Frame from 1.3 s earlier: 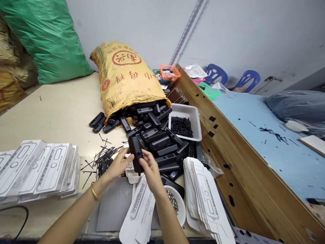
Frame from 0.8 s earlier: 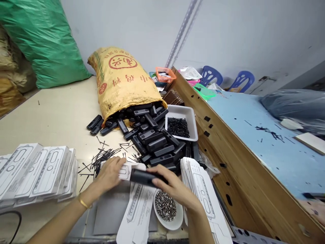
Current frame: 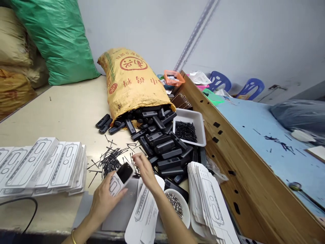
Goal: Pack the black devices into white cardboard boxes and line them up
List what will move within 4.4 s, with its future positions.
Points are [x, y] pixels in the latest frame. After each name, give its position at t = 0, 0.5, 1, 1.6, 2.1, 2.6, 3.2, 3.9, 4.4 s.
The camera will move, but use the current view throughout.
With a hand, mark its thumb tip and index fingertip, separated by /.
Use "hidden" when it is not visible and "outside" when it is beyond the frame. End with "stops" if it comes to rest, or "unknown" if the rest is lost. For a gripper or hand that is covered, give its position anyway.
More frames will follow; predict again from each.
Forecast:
white cardboard box: [118, 183] [124, 178] [130, 178] [123, 176] [48, 157] [47, 165] stops
black rectangular device: [130, 127] [130, 127] [130, 127] [130, 127] [130, 127] [130, 127] [132, 128] [125, 141] [132, 178]
white cardboard box: [32, 161] [32, 161] [32, 161] [32, 161] [27, 161] [9, 164] hidden hidden hidden
left hand: [123, 188]/[117, 172] [131, 180]/[121, 161] [134, 185]/[133, 168] [129, 177]/[125, 160] [66, 152]/[54, 131] [45, 150]/[22, 131] [140, 139]/[139, 134] [125, 140]/[120, 134] [128, 170]/[131, 166]
right hand: [135, 157]/[132, 158] [147, 155]/[151, 145] [135, 168]/[133, 167] [136, 179]/[134, 166] [145, 174]/[145, 168] [169, 185]/[166, 186] [165, 190]/[165, 190] [173, 201]/[172, 205] [155, 194]/[151, 190]

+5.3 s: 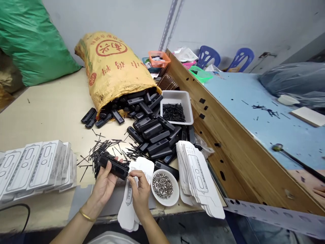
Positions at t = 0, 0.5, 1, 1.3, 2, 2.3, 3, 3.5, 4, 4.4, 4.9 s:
black rectangular device: [114, 167] [110, 167] [109, 160] [116, 150] [121, 141] [121, 141] [121, 141] [121, 141] [121, 141] [120, 140] [121, 158]
white cardboard box: [128, 195] [128, 195] [128, 195] [128, 195] [134, 183] [124, 190] [123, 185] [125, 189] [119, 188] [113, 174] [111, 169]
left hand: [111, 162]/[111, 156] [108, 163]/[105, 154] [108, 156]/[108, 151] [116, 144]/[115, 141] [135, 170]/[145, 168] [134, 173]/[142, 179] [127, 171]/[124, 153] [125, 168]/[115, 155] [123, 171]/[112, 153] [116, 178]/[112, 163] [110, 170]/[112, 155]
right hand: [130, 175]/[129, 175] [129, 179]/[124, 182] [146, 175]/[144, 168] [145, 173]/[145, 166] [144, 152]/[147, 154] [134, 172]/[144, 168] [135, 164]/[133, 158] [135, 158]/[133, 154] [127, 158]/[124, 162] [118, 149]/[119, 147] [123, 154]/[121, 151]

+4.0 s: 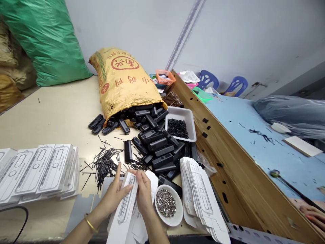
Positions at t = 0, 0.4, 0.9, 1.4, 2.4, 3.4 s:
black rectangular device: [128, 151] [127, 150] [127, 169] [123, 174] [128, 180] hidden
white cardboard box: [124, 202] [119, 186] [116, 180] [123, 177] [125, 187] [116, 175]
left hand: [132, 183]/[118, 163] [124, 191]/[121, 174] [116, 181]/[118, 165] [128, 179]/[121, 161] [130, 186]/[125, 166] [118, 177]/[115, 159]
right hand: [136, 171]/[132, 175] [125, 159]/[127, 158] [131, 166]/[129, 162] [137, 157]/[135, 152] [131, 171]/[125, 172] [134, 178]/[131, 166]

